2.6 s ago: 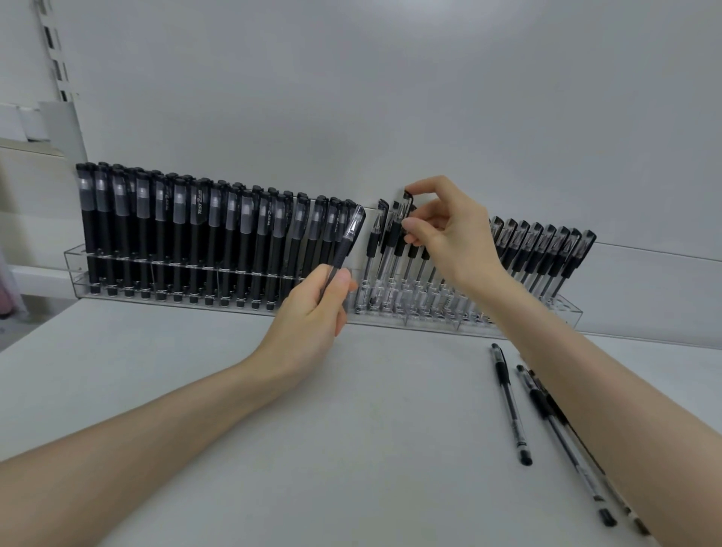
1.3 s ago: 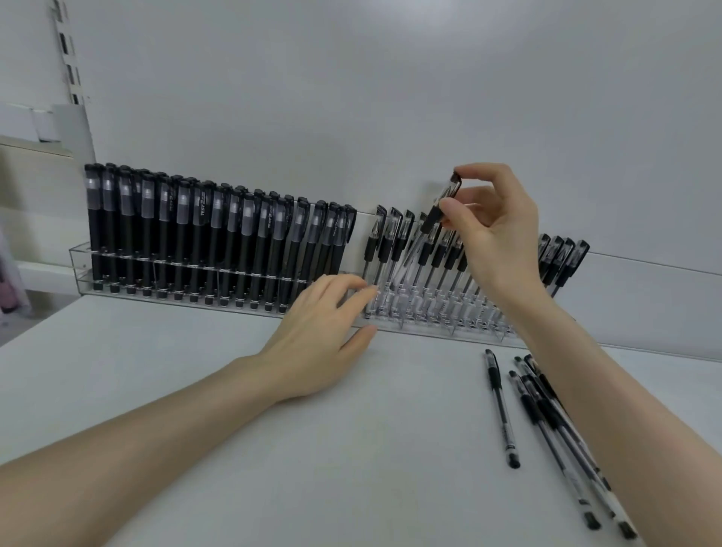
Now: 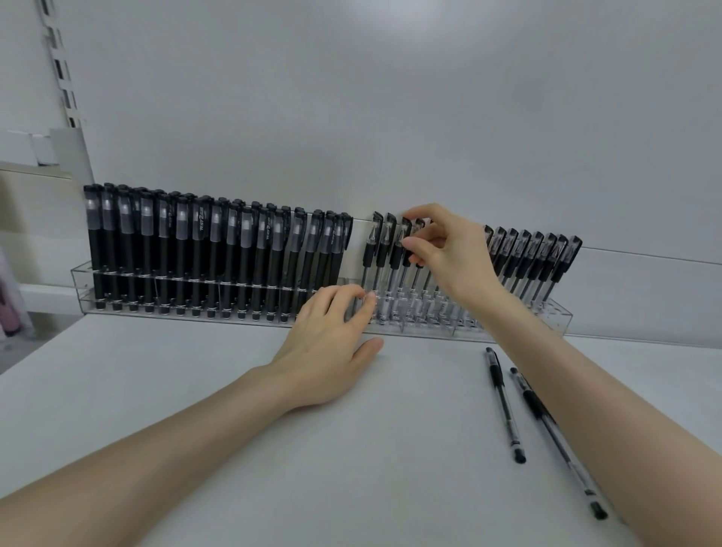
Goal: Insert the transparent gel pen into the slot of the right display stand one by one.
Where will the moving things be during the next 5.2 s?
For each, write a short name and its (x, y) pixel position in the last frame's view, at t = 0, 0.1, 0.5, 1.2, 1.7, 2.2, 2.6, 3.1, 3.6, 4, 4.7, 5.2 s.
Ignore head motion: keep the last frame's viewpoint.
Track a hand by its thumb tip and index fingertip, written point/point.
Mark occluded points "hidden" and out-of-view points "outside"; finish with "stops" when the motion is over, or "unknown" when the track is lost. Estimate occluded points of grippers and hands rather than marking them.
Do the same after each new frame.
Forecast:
clear gel pen with black cap: (505, 404) (505, 404) (505, 404) (505, 404) (505, 404) (539, 406) (531, 373) (410, 261) (384, 261) (379, 266) (409, 280) (451, 241)
clear gel pen with black cap: (557, 442) (557, 442) (557, 442) (557, 442) (557, 442) (570, 444) (551, 423) (460, 291) (427, 237) (411, 258) (417, 265) (420, 270)
left hand: (382, 336)/(373, 291) (381, 335)/(372, 290) (387, 335)/(378, 312) (598, 422)/(529, 385) (570, 418)/(512, 390) (577, 426)/(566, 438) (571, 398)/(561, 424) (421, 296)/(422, 304) (383, 283)/(386, 295) (373, 280)/(382, 293) (415, 307)/(407, 302) (405, 334)/(392, 302)
right hand: (406, 237)/(401, 216) (407, 239)/(401, 216) (430, 250)/(425, 238) (565, 391)/(548, 383) (562, 398)/(539, 378) (555, 397)/(527, 377) (584, 374)/(552, 350) (479, 253)/(480, 225) (442, 213)/(449, 177) (422, 233)/(421, 206) (431, 250)/(435, 229) (469, 215)/(482, 188)

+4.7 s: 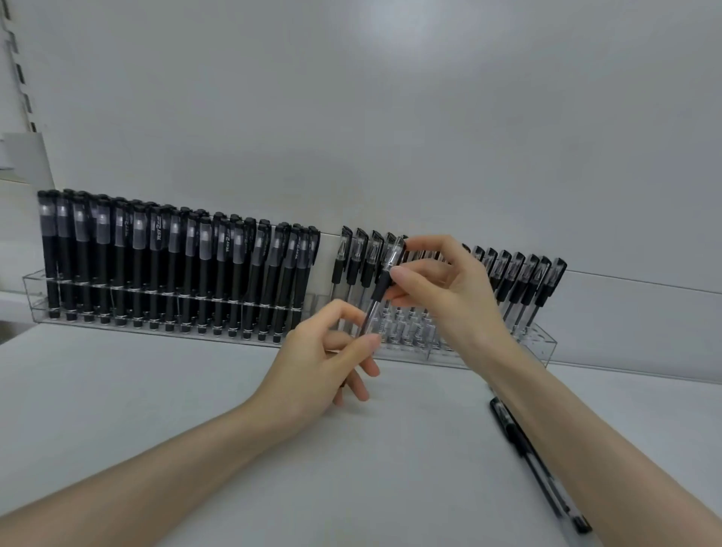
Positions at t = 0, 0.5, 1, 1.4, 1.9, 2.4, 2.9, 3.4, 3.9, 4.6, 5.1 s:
clear gel pen with black cap: (376, 299) (421, 260) (397, 280) (405, 289) stops
clear gel pen with black cap: (534, 468) (534, 468) (534, 468) (534, 468) (534, 468) (534, 468) (508, 469) (506, 435) (385, 332) (352, 307) (355, 319)
clear gel pen with black cap: (539, 457) (539, 457) (539, 457) (539, 457) (539, 457) (539, 457) (523, 438) (526, 372) (409, 298) (367, 289) (373, 297)
clear gel pen with black cap: (551, 457) (551, 457) (551, 457) (551, 457) (551, 457) (563, 454) (568, 454) (568, 419) (488, 293) (420, 271) (417, 281)
left hand: (375, 330)/(368, 324) (369, 358)/(360, 322) (370, 356)/(359, 326) (368, 359)/(354, 330) (427, 380)/(413, 361) (574, 460)/(509, 439) (517, 452)/(507, 467) (520, 404)/(527, 408) (410, 305)/(415, 307) (369, 289)/(377, 292) (377, 293)/(380, 305)
right hand: (395, 269)/(400, 246) (438, 233)/(449, 205) (414, 253)/(411, 229) (406, 262)/(402, 237) (465, 303)/(456, 311) (529, 415)/(523, 413) (535, 423)/(529, 393) (553, 385)/(534, 335) (478, 272)/(498, 214) (427, 248)/(434, 217) (429, 250)/(425, 226)

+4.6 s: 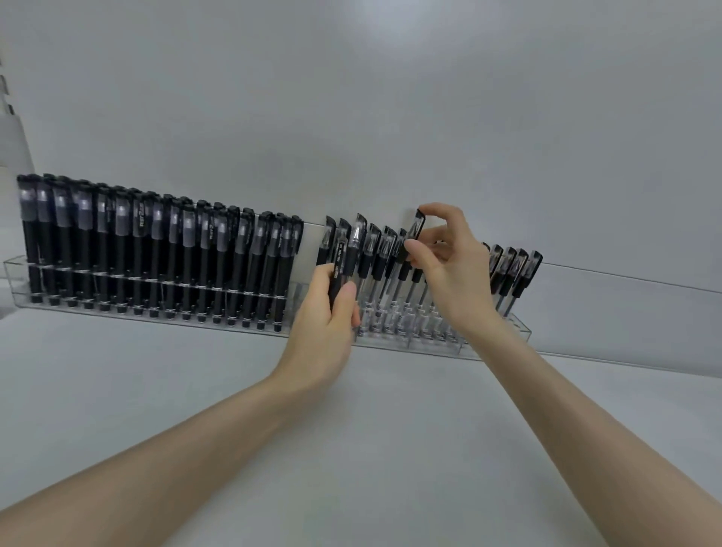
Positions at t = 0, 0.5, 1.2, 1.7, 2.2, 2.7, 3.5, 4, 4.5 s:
clear gel pen with black cap: (333, 295) (336, 307) (356, 336) (334, 316) (350, 312) (361, 301) (448, 260) (439, 262) (423, 279)
clear gel pen with black cap: (347, 279) (354, 286) (385, 305) (438, 252) (412, 274) (406, 283) stops
left hand: (350, 278)/(357, 281) (357, 283)/(360, 294) (388, 304)/(386, 320) (354, 281)/(349, 304) (368, 292)/(365, 309) (364, 296)/(378, 305) (387, 342)/(381, 316) (384, 344)/(378, 313) (382, 346)/(375, 314)
right hand: (408, 239)/(415, 210) (410, 241)/(407, 218) (401, 269)/(409, 246) (452, 231)/(472, 200) (425, 254)/(426, 226) (418, 257)/(421, 231) (462, 240)/(484, 203) (451, 241)/(462, 208) (441, 256)/(434, 228)

